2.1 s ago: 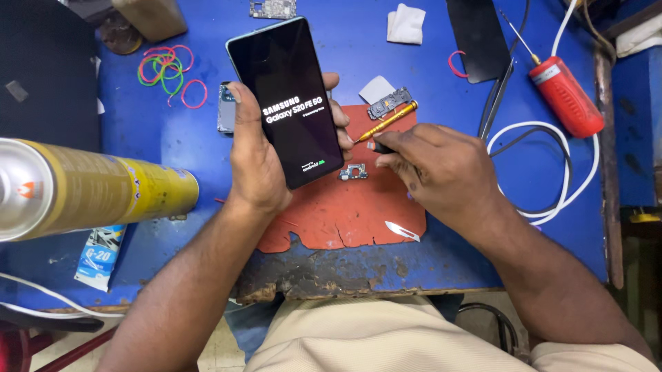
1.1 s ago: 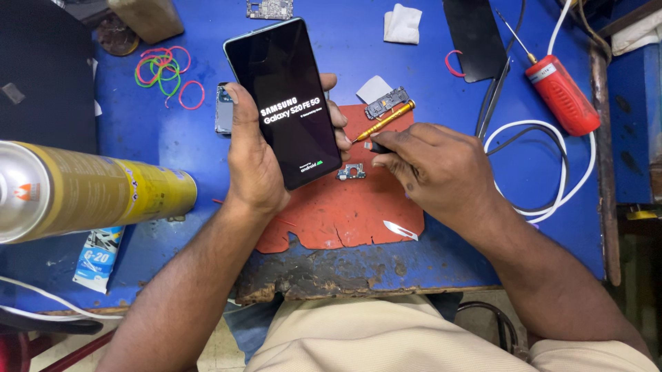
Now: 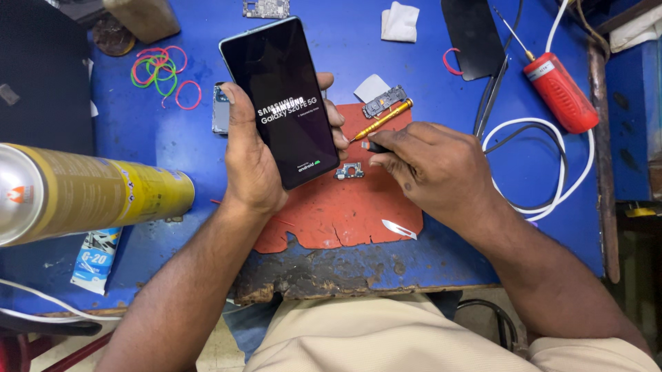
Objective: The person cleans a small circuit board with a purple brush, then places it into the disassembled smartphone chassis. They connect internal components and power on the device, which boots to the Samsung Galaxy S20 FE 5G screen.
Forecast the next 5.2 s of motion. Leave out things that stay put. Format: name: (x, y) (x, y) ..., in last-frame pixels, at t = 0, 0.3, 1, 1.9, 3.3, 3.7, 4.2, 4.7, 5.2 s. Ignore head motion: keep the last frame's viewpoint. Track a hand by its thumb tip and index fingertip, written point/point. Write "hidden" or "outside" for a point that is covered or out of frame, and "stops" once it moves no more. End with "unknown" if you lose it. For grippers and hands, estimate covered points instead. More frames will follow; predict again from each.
Samsung smartphone: (279, 102) (279, 103) (279, 102) (282, 103) (290, 91) (280, 89) stops
left hand: (216, 87)/(323, 79) (217, 89)/(323, 79) (216, 89)/(322, 79) (221, 89)/(326, 80) (237, 84)/(324, 57) (223, 80)/(324, 59) (225, 83)/(327, 70) stops

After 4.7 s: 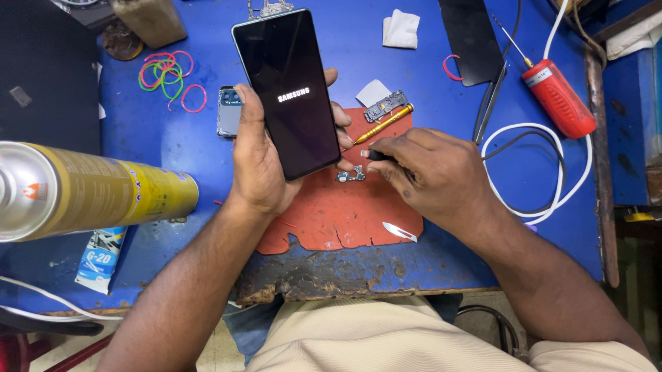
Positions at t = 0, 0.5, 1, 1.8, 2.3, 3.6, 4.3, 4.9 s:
Samsung smartphone: (288, 94) (288, 94) (288, 94) (288, 94) (287, 94) (288, 93) (287, 97) (273, 90)

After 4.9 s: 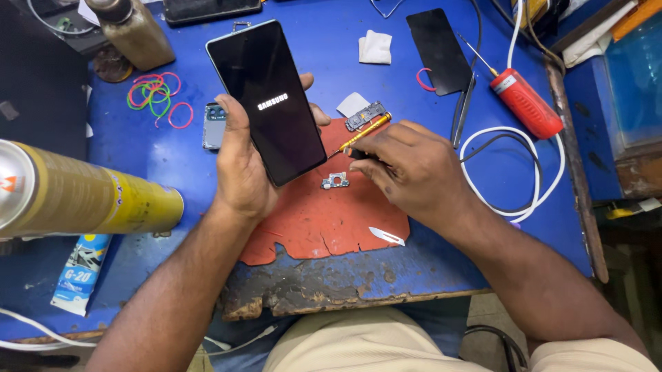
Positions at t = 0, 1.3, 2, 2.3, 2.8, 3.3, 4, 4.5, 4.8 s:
black USB charging cable: (356, 154) (401, 142) (402, 131) (374, 169) (391, 149) (375, 162) (383, 153) (394, 126) (386, 131)
small circuit board with round hole: (335, 181) (361, 148) (370, 149) (349, 161) (356, 167) stops
left hand: (224, 99)/(310, 84) (214, 98)/(290, 78) (221, 95)/(298, 85) (224, 98)/(298, 84) (222, 97)/(296, 85) (221, 100)/(295, 85) (218, 95)/(293, 84) (220, 97)/(299, 84) (221, 99)/(299, 85)
right hand: (362, 172)/(367, 152) (377, 146)/(371, 145) (383, 142)/(376, 145) (371, 171)/(364, 159) (385, 151)/(379, 141) (365, 181)/(361, 161) (364, 172)/(365, 146) (375, 141)/(380, 116) (383, 137)/(377, 121)

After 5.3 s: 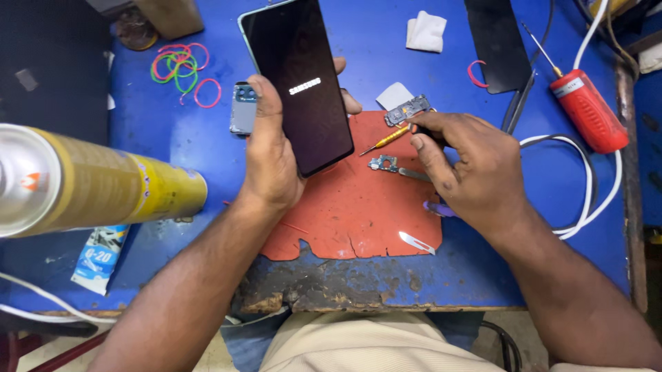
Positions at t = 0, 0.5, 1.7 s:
Samsung smartphone: (298, 86) (295, 85) (312, 95)
black USB charging cable: (424, 130) (423, 135) (415, 144)
left hand: (250, 78)/(336, 64) (245, 76)/(331, 61) (270, 78)/(346, 74)
right hand: (415, 136)/(417, 119) (419, 143)/(420, 123) (409, 154)/(408, 131)

